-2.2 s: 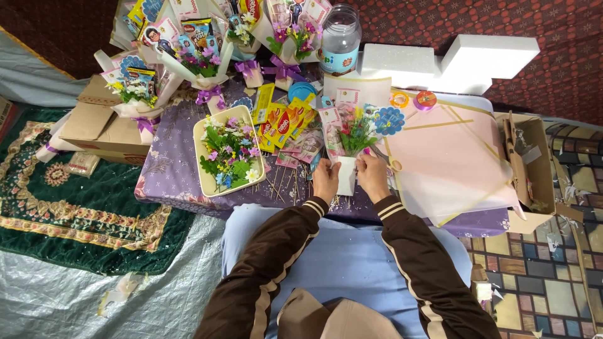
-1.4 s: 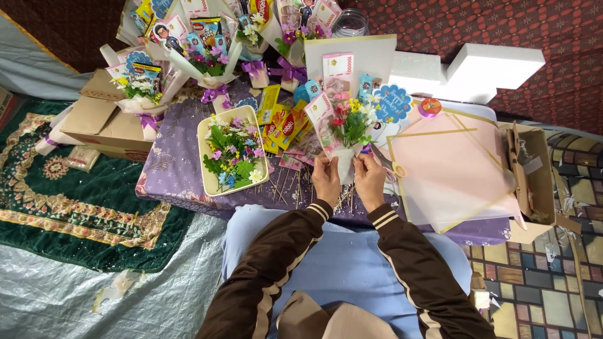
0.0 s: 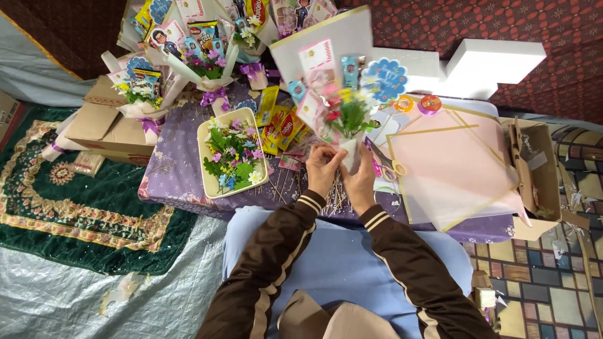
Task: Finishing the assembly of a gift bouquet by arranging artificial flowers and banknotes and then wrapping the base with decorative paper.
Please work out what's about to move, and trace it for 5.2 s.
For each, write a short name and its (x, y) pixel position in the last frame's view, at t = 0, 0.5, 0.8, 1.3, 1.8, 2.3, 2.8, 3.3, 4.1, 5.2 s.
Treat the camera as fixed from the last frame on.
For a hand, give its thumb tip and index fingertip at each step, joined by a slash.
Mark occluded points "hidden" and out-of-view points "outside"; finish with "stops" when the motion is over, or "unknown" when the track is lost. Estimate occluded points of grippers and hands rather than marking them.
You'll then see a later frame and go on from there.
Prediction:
gift bouquet with flowers, banknotes and white wrapping: (341, 92) (342, 89) (339, 88) (340, 87) (334, 79) (334, 81) (336, 83) (334, 84) (343, 93) (337, 86)
left hand: (345, 153)/(337, 153) (342, 152)/(338, 143) (342, 151)/(337, 140) (341, 150)/(335, 142) (333, 147)/(327, 133) (331, 149)/(323, 133) (335, 154)/(330, 139) (333, 155)/(329, 145) (340, 158)/(335, 152) (332, 150)/(330, 139)
right hand: (338, 162)/(357, 144) (339, 162)/(357, 142) (342, 160)/(356, 144) (351, 146)/(353, 146) (342, 151)/(338, 141) (339, 148)/(336, 142) (319, 140)/(323, 138) (312, 145)/(310, 138) (326, 150)/(329, 147) (331, 151)/(340, 142)

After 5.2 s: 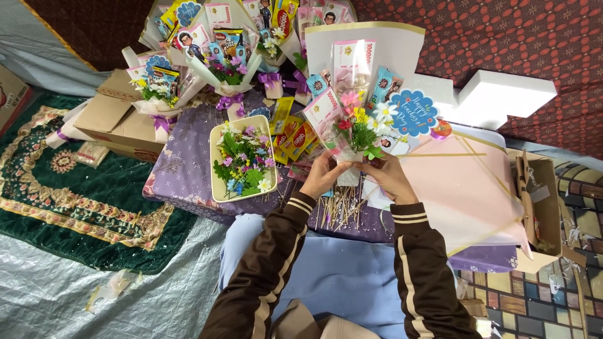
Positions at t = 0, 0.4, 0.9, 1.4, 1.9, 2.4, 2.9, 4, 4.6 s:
gift bouquet with flowers, banknotes and white wrapping: (360, 102) (352, 96) (358, 96) (352, 94) (359, 99) (359, 97) (337, 92) (353, 99) (359, 100)
left hand: (348, 163)/(346, 153) (348, 156)/(342, 144) (353, 161)/(341, 145) (353, 159)/(340, 140) (342, 158)/(333, 146) (342, 158)/(334, 148) (342, 152)/(341, 151) (348, 156)/(342, 142) (354, 161)/(345, 145)
right hand: (348, 164)/(357, 156) (351, 156)/(363, 149) (354, 153)/(361, 150) (361, 153)/(364, 154) (344, 158)/(347, 156) (343, 154)/(347, 155) (347, 154)/(354, 150) (358, 164)/(351, 154) (361, 164)/(354, 156)

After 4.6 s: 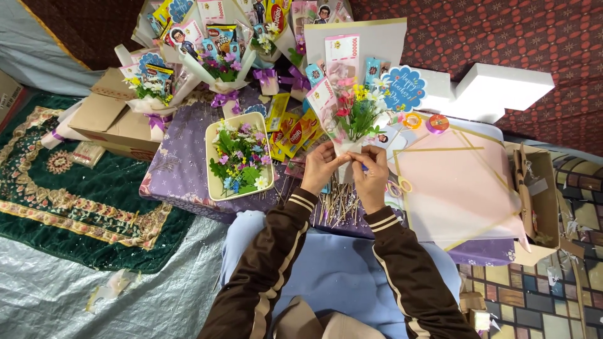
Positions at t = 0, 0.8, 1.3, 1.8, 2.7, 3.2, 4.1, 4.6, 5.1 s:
gift bouquet with flowers, banknotes and white wrapping: (355, 95) (367, 105) (372, 117) (348, 99) (348, 94) (341, 92) (355, 103) (382, 118) (390, 120)
left hand: (351, 157)/(341, 141) (352, 160)/(342, 148) (354, 162)/(343, 143) (345, 152)/(330, 139) (343, 142)/(331, 130) (337, 143)/(329, 129) (337, 160)/(336, 153) (344, 176)/(347, 160) (346, 179)/(353, 161)
right hand: (358, 160)/(351, 153) (363, 161)/(369, 157) (375, 150)/(381, 140) (410, 164)/(412, 158) (405, 169)/(405, 165) (368, 174)/(368, 158) (364, 168)/(365, 148) (361, 158)/(357, 154) (382, 166)/(374, 162)

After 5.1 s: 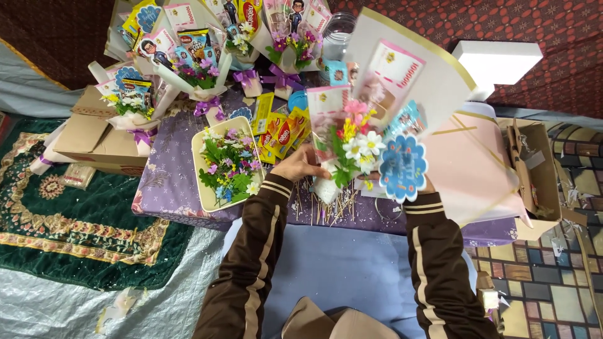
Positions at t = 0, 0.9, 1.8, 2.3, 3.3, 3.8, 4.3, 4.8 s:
gift bouquet with flowers, banknotes and white wrapping: (373, 113) (349, 96) (374, 111) (379, 120) (363, 106) (365, 104) (367, 104) (372, 102)
left hand: (335, 178)/(340, 158) (336, 161)/(337, 142) (353, 155)/(344, 144) (355, 162)/(344, 150) (343, 151)/(331, 146) (345, 150)/(338, 144) stops
right hand: (371, 159)/(363, 155) (383, 160)/(386, 162) (386, 153)/(390, 152) (370, 163)/(370, 157) (346, 148)/(350, 151) (346, 146)/(350, 154) (348, 147)/(351, 152) (355, 147)/(363, 143)

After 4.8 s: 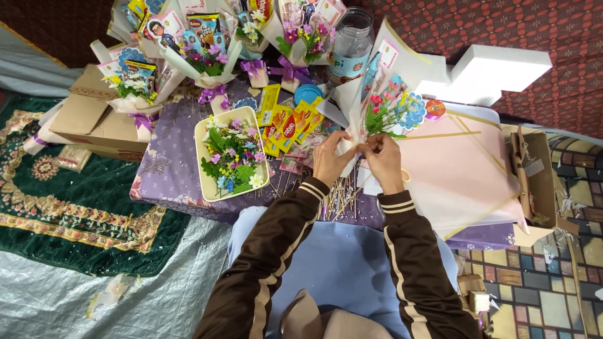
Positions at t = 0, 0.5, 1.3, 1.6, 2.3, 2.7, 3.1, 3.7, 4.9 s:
gift bouquet with flowers, banknotes and white wrapping: (383, 100) (382, 96) (370, 88) (367, 91) (345, 83) (337, 80) (334, 79) (343, 86) (334, 79)
left hand: (353, 150)/(348, 141) (357, 149)/(348, 138) (355, 144)/(340, 135) (359, 150)/(354, 135) (341, 138)/(338, 130) (332, 135)/(332, 129) (327, 140)/(328, 131) (340, 151)/(332, 145) (343, 136)/(341, 123)
right hand: (361, 144)/(369, 141) (363, 144)/(381, 145) (360, 145)/(366, 139) (359, 149)/(365, 140) (352, 163)/(360, 150) (353, 144)/(359, 139) (371, 143)/(370, 130) (369, 146)/(367, 149) (370, 134)/(390, 132)

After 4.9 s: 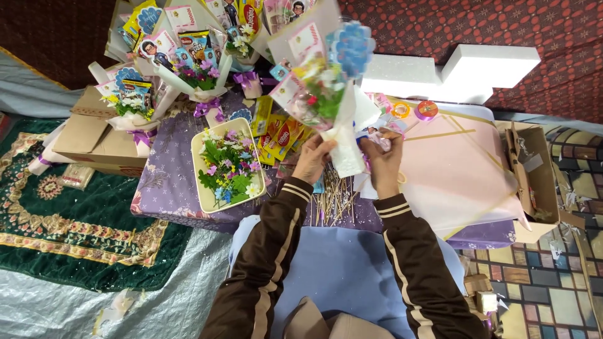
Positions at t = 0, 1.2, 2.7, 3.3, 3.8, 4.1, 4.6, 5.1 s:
gift bouquet with flowers, banknotes and white wrapping: (323, 88) (313, 89) (320, 88) (331, 94) (356, 112) (350, 117) (292, 109) (311, 124)
left hand: (335, 143)/(334, 130) (336, 143)/(319, 130) (329, 142)/(314, 123) (336, 150)/(328, 145) (332, 149)/(329, 147) (329, 155)/(324, 147) (326, 144)/(312, 128) (333, 163)/(339, 146)
right hand: (361, 139)/(382, 136) (357, 130)/(351, 131) (343, 135)/(344, 143) (343, 138)/(351, 150) (343, 148)/(353, 156) (345, 150)/(351, 152) (348, 140)/(333, 140) (344, 152)/(347, 154)

